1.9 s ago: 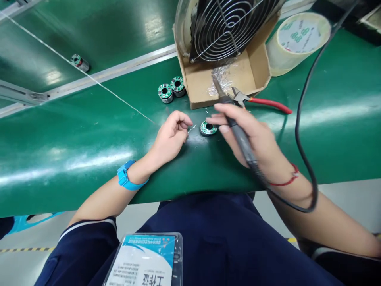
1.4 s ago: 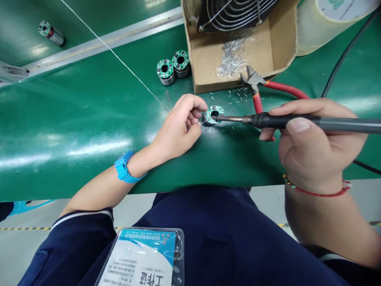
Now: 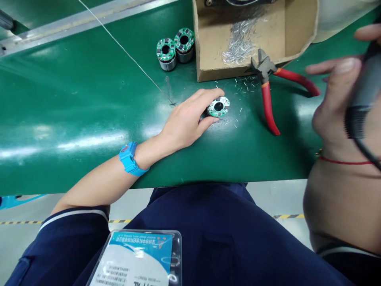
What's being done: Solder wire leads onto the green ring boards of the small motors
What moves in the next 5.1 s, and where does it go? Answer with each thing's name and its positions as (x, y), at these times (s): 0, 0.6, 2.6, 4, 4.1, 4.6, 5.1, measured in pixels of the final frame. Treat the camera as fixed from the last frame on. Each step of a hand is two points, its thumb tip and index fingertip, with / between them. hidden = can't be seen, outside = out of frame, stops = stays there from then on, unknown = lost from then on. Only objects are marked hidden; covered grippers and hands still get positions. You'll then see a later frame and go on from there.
soldering iron: (366, 83) (291, 102) (341, 105) (316, 114) (317, 114) (306, 112) (274, 130)
red-handled cutters: (274, 81) (251, 116) (347, 53) stops
solder wire: (134, 61) (114, 68) stops
small motor with green ring board: (167, 53) (167, 53) (190, 96) (235, 127) (234, 127) (236, 126) (216, 112)
left hand: (211, 121)/(226, 103) (217, 123)/(222, 103) (183, 104)/(187, 89) (233, 148)/(234, 115) (236, 148)/(234, 117) (229, 147)/(233, 116) (209, 118)/(211, 104)
right hand: (301, 89)/(350, 28) (258, 130)/(259, 103) (286, 98)/(321, 44) (237, 112)/(248, 63) (238, 113)/(247, 64) (244, 110)/(256, 67) (225, 120)/(232, 86)

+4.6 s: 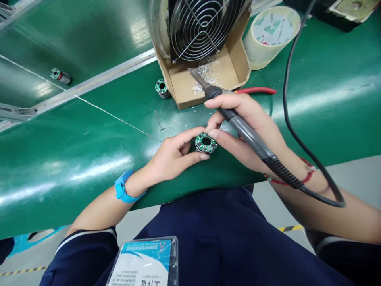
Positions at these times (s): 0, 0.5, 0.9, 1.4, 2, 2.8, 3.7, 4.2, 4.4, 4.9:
soldering iron: (244, 130) (234, 142) (221, 134) (242, 121) (243, 122) (240, 125) (211, 124) (214, 124) (219, 127) (211, 140)
small motor with green ring board: (206, 144) (193, 134) (194, 129) (197, 135) (201, 139) (201, 138) (196, 122) (196, 120) (196, 120) (187, 125)
small motor with green ring board: hidden (142, 23) (142, 23) (142, 23) (142, 23) (142, 23) (142, 23) (111, 73) (141, 98) (141, 98)
left hand: (210, 158)/(210, 133) (193, 136)/(193, 125) (190, 132)/(194, 121) (201, 146)/(206, 126) (202, 151)/(210, 130) (202, 151)/(208, 130) (107, 75)/(97, 67) (121, 76)/(114, 69) (139, 96)/(120, 77) (164, 114)/(184, 99)
right hand: (210, 131)/(205, 108) (202, 139)/(199, 117) (192, 137)/(193, 115) (207, 127)/(206, 94) (201, 129)/(196, 101) (205, 129)/(201, 102) (199, 130)/(193, 109) (199, 126)/(194, 103) (200, 130)/(195, 108) (190, 139)/(183, 118)

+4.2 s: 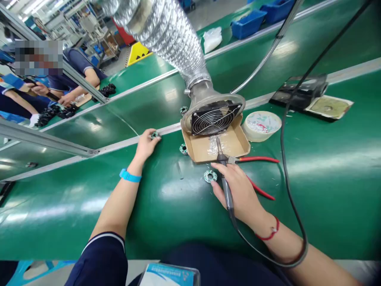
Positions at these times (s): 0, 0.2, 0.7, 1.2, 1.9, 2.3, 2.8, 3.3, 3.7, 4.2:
soldering iron: (226, 183) (229, 186) (221, 199) (237, 188) (267, 201) (261, 196) (277, 184) (292, 173) (279, 156) (261, 172)
red-handled cutters: (243, 164) (243, 164) (243, 164) (243, 164) (243, 164) (243, 164) (243, 164) (243, 164) (255, 163) (240, 182)
solder wire: (126, 123) (126, 123) (126, 123) (151, 157) (153, 150) (158, 150) (162, 149) (163, 149) (144, 161) (144, 161)
small motor with green ring board: (210, 176) (210, 176) (203, 179) (212, 175) (213, 175) (211, 175) (212, 175) (211, 175) (210, 176) (206, 181)
small motor with green ring board: (155, 135) (171, 153) stops
left hand: (159, 134)/(156, 130) (170, 153)/(160, 139) (187, 176)/(202, 161) (201, 180)/(204, 183) (197, 176)/(201, 179) (204, 174)/(209, 170) (206, 177)/(212, 167) (217, 181)/(220, 169) (215, 182)/(219, 168) (217, 186)/(216, 173)
right hand: (214, 181)/(209, 164) (215, 185)/(210, 168) (205, 194)/(200, 179) (221, 181)/(218, 166) (245, 191)/(242, 184) (245, 189)/(242, 181) unknown

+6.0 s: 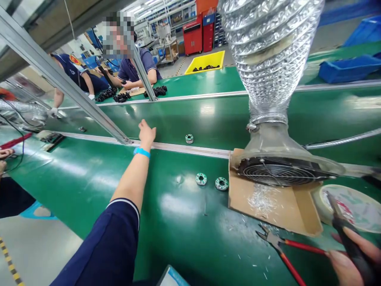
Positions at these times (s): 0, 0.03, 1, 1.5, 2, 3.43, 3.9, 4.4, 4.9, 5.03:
soldering iron: hidden hidden hidden outside outside outside outside outside (358, 275) (363, 264)
solder wire: (171, 172) (171, 172) (171, 172) (171, 172) (171, 172) (194, 171) (194, 177) (194, 187) stops
small motor with green ring board: hidden hidden (204, 207) (252, 270) outside (246, 241) stops
left hand: (157, 128)/(150, 122) (154, 128)/(148, 124) (203, 212)/(209, 199) outside/(257, 259) outside/(268, 276) (221, 231)/(237, 232) (225, 231)/(243, 234) (237, 243)/(253, 235) (236, 243)/(252, 230) (237, 244)/(250, 232)

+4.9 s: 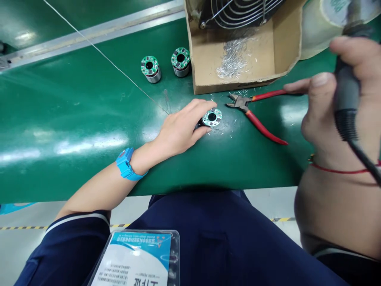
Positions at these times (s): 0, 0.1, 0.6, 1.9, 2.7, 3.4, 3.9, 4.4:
soldering iron: (316, 85) (321, 75) (312, 90) (319, 82) (328, 100) (295, 133) (281, 128) (231, 102)
red-handled cutters: (253, 107) (253, 107) (266, 119) (265, 92) stops
solder wire: (125, 76) (123, 73) (109, 85) (109, 85) (109, 85) (109, 85) (109, 85) (101, 60)
small motor with green ring board: (211, 118) (208, 119) (211, 125) outside stops
small motor with green ring board: hidden hidden hidden outside (118, 78) (223, 139) (226, 144) (214, 113)
left hand: (203, 129)/(216, 108) (204, 129)/(215, 110) (216, 136)/(215, 119) outside (127, 89)/(121, 70) (224, 156)/(232, 132) (227, 159)/(233, 139) (192, 126)/(201, 91)

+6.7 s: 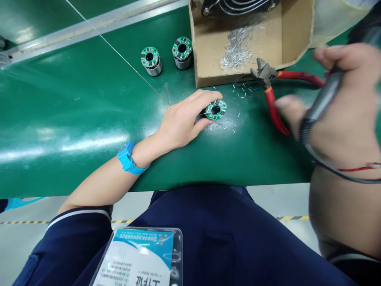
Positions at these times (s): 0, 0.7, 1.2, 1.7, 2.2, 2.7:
soldering iron: (330, 89) (289, 102) (303, 70) (322, 86) (320, 90) (331, 107)
red-handled cutters: (274, 82) (252, 120) (265, 78) (261, 92) stops
small motor with green ring board: (215, 110) (215, 115) (189, 45) outside outside outside
small motor with green ring board: hidden hidden outside outside outside (151, 102)
left hand: (204, 122)/(221, 102) (216, 128)/(219, 109) (192, 75)/(185, 52) outside outside (159, 114)/(162, 95)
right hand: (256, 115)/(303, 58) (256, 131)/(259, 106) (252, 99)/(281, 68) (298, 81)/(323, 41) (293, 80)/(311, 46) (282, 99)/(306, 57)

